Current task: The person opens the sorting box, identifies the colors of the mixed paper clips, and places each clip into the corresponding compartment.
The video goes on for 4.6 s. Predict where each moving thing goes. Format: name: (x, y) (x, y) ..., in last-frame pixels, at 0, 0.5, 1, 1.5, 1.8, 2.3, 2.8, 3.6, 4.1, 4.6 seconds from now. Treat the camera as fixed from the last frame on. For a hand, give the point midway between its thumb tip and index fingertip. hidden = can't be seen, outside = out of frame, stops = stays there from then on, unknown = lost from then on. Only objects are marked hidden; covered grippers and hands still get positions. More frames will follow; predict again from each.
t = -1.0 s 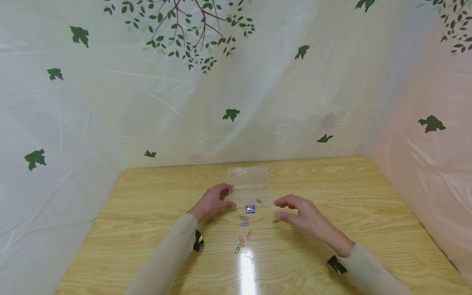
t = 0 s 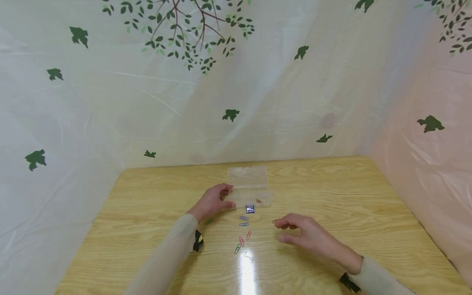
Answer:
yellow paper clip: (280, 251) (280, 251) (280, 251) (280, 251) (280, 251) (280, 251) (279, 246) (278, 239) (275, 222) (271, 205)
right hand: (278, 232) (279, 242) (280, 248) (280, 251) (279, 250) (280, 250) (282, 251) (281, 237) (278, 222) (276, 206)

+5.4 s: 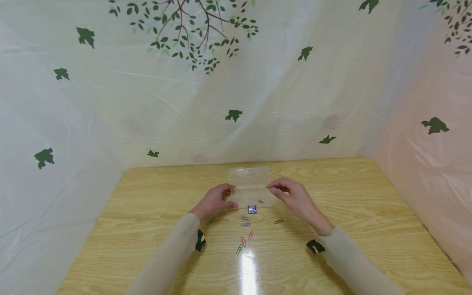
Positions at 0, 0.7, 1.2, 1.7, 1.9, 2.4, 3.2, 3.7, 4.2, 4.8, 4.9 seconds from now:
yellow paper clip: (266, 188) (258, 183) (255, 182) (254, 182) (254, 183) (254, 185) (254, 193) stops
right hand: (270, 189) (261, 184) (257, 183) (257, 183) (256, 183) (256, 185) (256, 185) (262, 188) (266, 197) (272, 203) (273, 203)

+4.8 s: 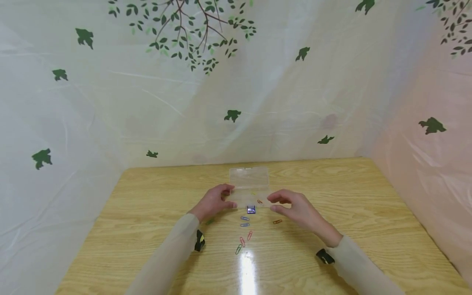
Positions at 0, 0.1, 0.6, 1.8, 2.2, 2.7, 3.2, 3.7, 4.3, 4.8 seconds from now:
red paper clip: (277, 221) (277, 221) (277, 221) (277, 221) (277, 221) (277, 222) (276, 223) (278, 219) (278, 208) (275, 201)
right hand: (270, 203) (271, 204) (275, 207) (276, 215) (277, 219) (276, 221) (277, 223) (278, 217) (281, 208) (277, 201)

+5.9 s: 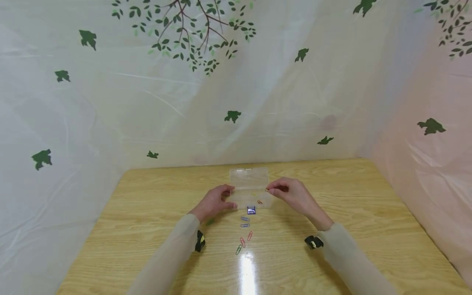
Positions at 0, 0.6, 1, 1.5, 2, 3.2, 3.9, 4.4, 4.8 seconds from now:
red paper clip: (268, 190) (262, 189) (259, 191) (258, 194) (258, 197) stops
left hand: (237, 196) (236, 195) (236, 194) (236, 194) (236, 195) (236, 196) (235, 194) (219, 192) (212, 204)
right hand: (269, 190) (264, 189) (262, 191) (260, 194) (260, 196) (269, 189) (266, 193) stops

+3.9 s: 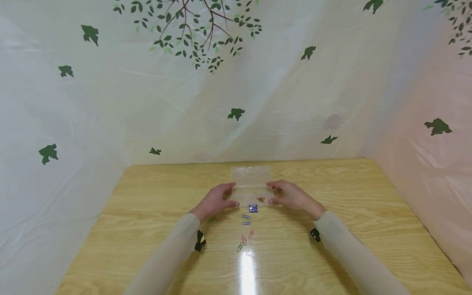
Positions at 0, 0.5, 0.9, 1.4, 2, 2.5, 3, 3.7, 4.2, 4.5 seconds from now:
green paper clip: (212, 220) (212, 220) (212, 220) (212, 220) (212, 220) (214, 219) (214, 217) (214, 214) (219, 207) (223, 202)
left hand: (238, 192) (222, 191) (215, 203) (212, 214) (214, 219) (213, 221) (212, 221) (214, 213) (218, 207) (223, 203)

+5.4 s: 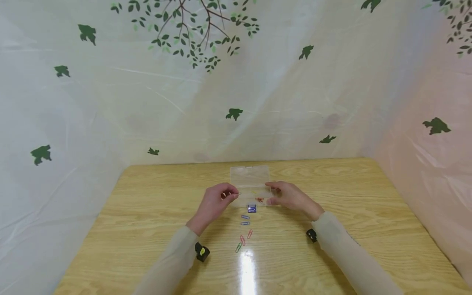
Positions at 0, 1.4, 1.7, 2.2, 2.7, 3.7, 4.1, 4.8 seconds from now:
left hand: (238, 195) (243, 197) (244, 197) (245, 198) (248, 206) (250, 220) (249, 221) (249, 223)

